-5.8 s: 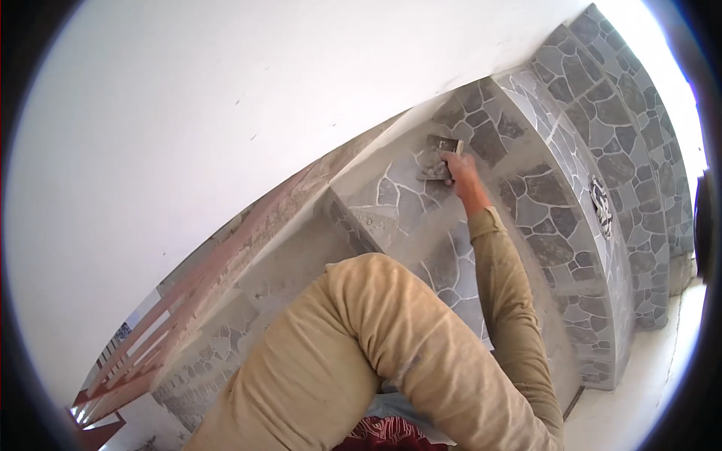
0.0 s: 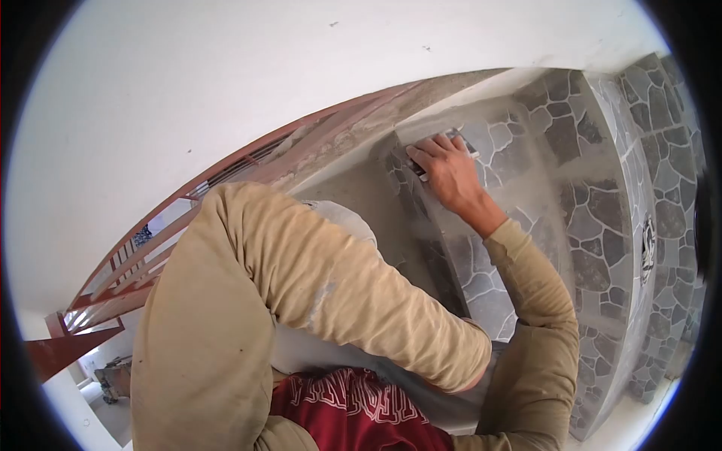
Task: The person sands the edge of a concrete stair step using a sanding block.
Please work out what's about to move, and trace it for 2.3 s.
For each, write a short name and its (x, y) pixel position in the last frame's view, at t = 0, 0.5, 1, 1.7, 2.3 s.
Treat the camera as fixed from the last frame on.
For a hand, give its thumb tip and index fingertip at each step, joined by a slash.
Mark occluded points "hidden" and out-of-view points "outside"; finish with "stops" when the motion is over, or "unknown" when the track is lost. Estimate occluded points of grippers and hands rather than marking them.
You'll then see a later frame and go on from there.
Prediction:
right hand: (427, 159)/(413, 145) (423, 163)/(420, 160) (422, 157)/(418, 152) (426, 156)/(420, 148) (417, 156)/(416, 152)

